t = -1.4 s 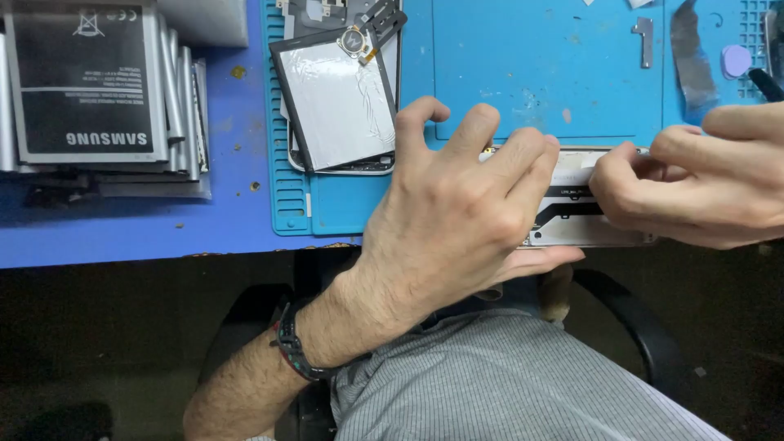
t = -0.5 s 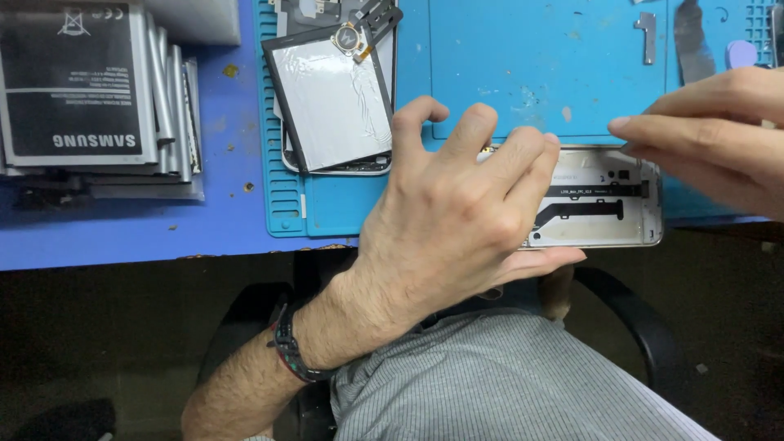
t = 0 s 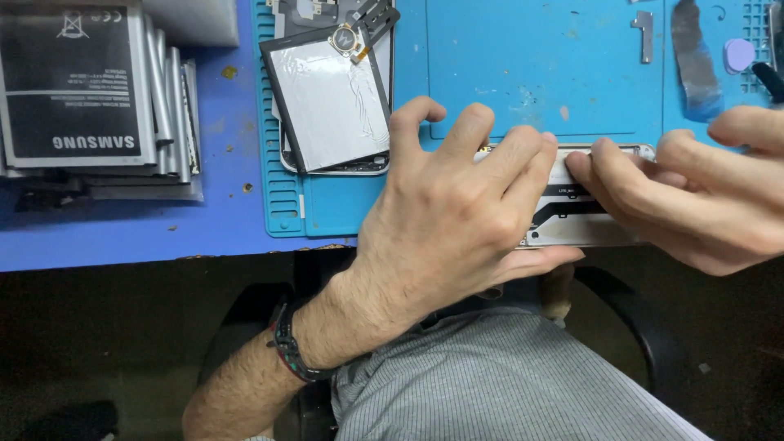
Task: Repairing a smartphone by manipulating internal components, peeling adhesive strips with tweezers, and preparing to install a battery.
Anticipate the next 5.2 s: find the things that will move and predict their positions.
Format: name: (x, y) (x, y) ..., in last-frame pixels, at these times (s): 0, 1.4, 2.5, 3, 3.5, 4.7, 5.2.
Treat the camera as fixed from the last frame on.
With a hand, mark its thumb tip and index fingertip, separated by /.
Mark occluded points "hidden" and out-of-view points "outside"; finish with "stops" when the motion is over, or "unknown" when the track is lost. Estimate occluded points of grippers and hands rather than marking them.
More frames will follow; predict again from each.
left hand: (577, 259)/(530, 144) (582, 255)/(521, 150) (582, 258)/(522, 155) (581, 260)/(515, 156) (580, 260)/(530, 139) (578, 258)/(531, 138) (578, 258)/(523, 148)
right hand: (601, 182)/(581, 145) (622, 186)/(596, 135) (610, 184)/(601, 154) (698, 137)/(686, 135) (683, 326)/(721, 344) (608, 203)/(585, 145) (561, 224)/(609, 162)

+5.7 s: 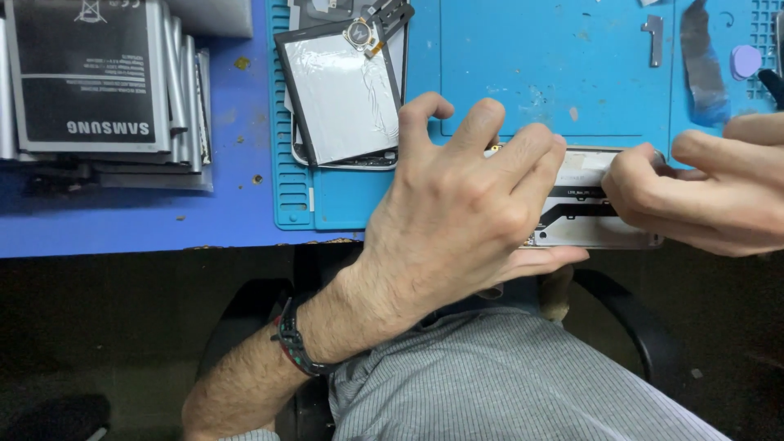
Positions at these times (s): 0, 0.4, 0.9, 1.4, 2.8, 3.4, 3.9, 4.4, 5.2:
left hand: (585, 261)/(528, 153) (582, 261)/(533, 141) (592, 258)/(551, 137) (593, 258)/(551, 135) (591, 259)/(552, 135) (576, 260)/(536, 145) (576, 262)/(529, 148) (576, 265)/(523, 151) (574, 268)/(524, 154)
right hand: (668, 174)/(646, 154) (733, 189)/(732, 184) (613, 314)/(631, 305) (620, 303)/(638, 297) (674, 286)/(655, 258) (588, 182)/(596, 147) (569, 219)/(593, 159) (618, 177)/(607, 163) (644, 180)/(631, 169)

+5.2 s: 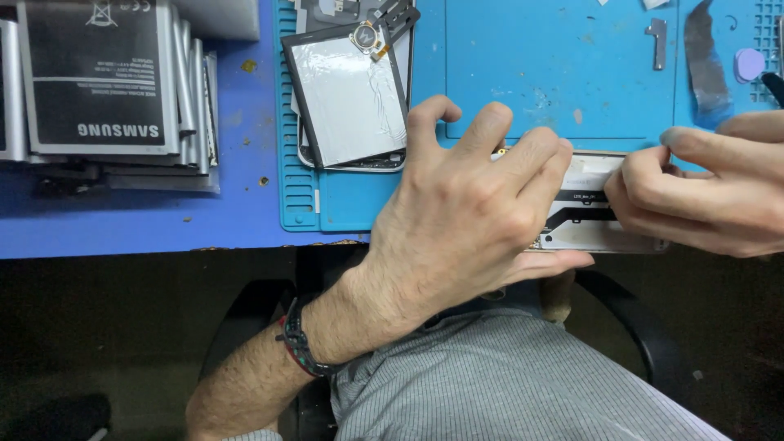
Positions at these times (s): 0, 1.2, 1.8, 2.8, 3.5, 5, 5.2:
left hand: (588, 267)/(540, 153) (591, 263)/(549, 138) (606, 261)/(562, 139) (609, 261)/(565, 140) (591, 260)/(552, 146) (588, 265)/(532, 148) (598, 265)/(542, 147)
right hand: (657, 179)/(643, 169) (668, 338)/(673, 324) (644, 288)/(655, 283) (707, 253)/(670, 207) (606, 197)/(597, 146) (723, 367)/(730, 354) (639, 335)/(659, 335)

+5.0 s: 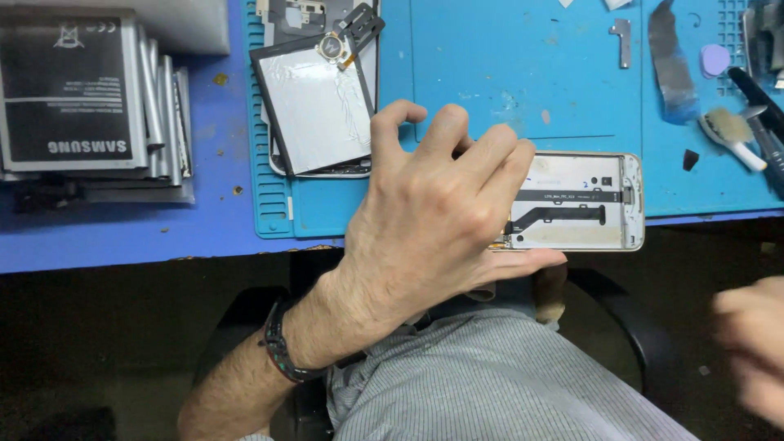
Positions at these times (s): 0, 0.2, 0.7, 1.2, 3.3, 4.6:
opened smartphone frame with black flex cables: (541, 201) (548, 200) (558, 200) (546, 198) (539, 200) (539, 200)
left hand: (567, 264)/(504, 151) (576, 264)/(513, 150) (586, 261)/(519, 152) (571, 263)/(513, 152) stops
right hand: (715, 362)/(722, 349) (634, 333)/(654, 332) (661, 316)/(634, 294) (577, 194)/(574, 155) (681, 354)/(719, 347) (551, 181)/(559, 156)

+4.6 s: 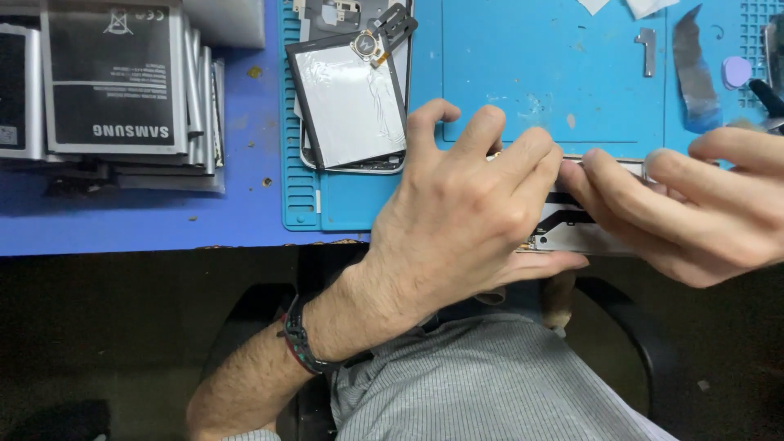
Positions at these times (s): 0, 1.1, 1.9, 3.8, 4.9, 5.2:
left hand: (587, 265)/(528, 163) (583, 271)/(518, 173) (587, 275)/(515, 175) (593, 272)/(527, 156) (599, 271)/(541, 150) (601, 270)/(543, 151)
right hand: (574, 186)/(583, 161) (565, 236)/(612, 171) (636, 172)/(607, 156) (717, 357)/(762, 350) (736, 306)/(732, 294) (643, 340)/(665, 331)

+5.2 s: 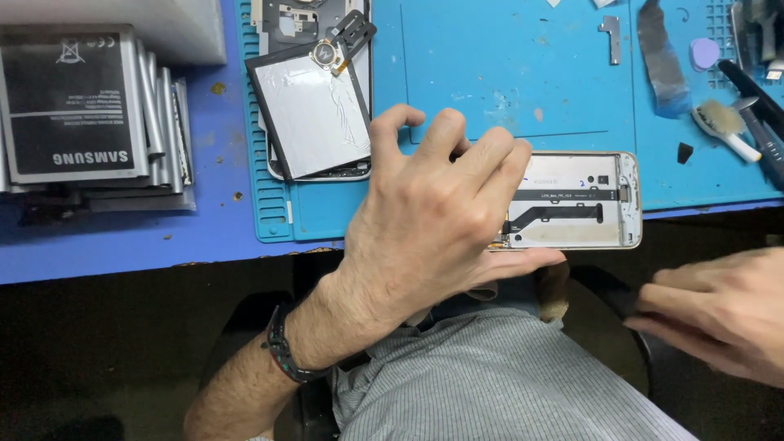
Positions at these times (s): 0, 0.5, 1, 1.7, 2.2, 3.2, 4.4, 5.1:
left hand: (572, 263)/(504, 149) (564, 266)/(500, 148) (568, 263)/(497, 150) (567, 264)/(500, 150) (563, 264)/(496, 156) (568, 260)/(499, 152) (555, 268)/(527, 107) (558, 264)/(523, 108)
right hand: (632, 328)/(653, 317) (573, 158)/(574, 146) (686, 204)/(707, 199) (605, 160)/(600, 122) (606, 150)/(586, 142) (566, 151)/(566, 131) (544, 181)/(554, 145) (562, 178)/(549, 139)

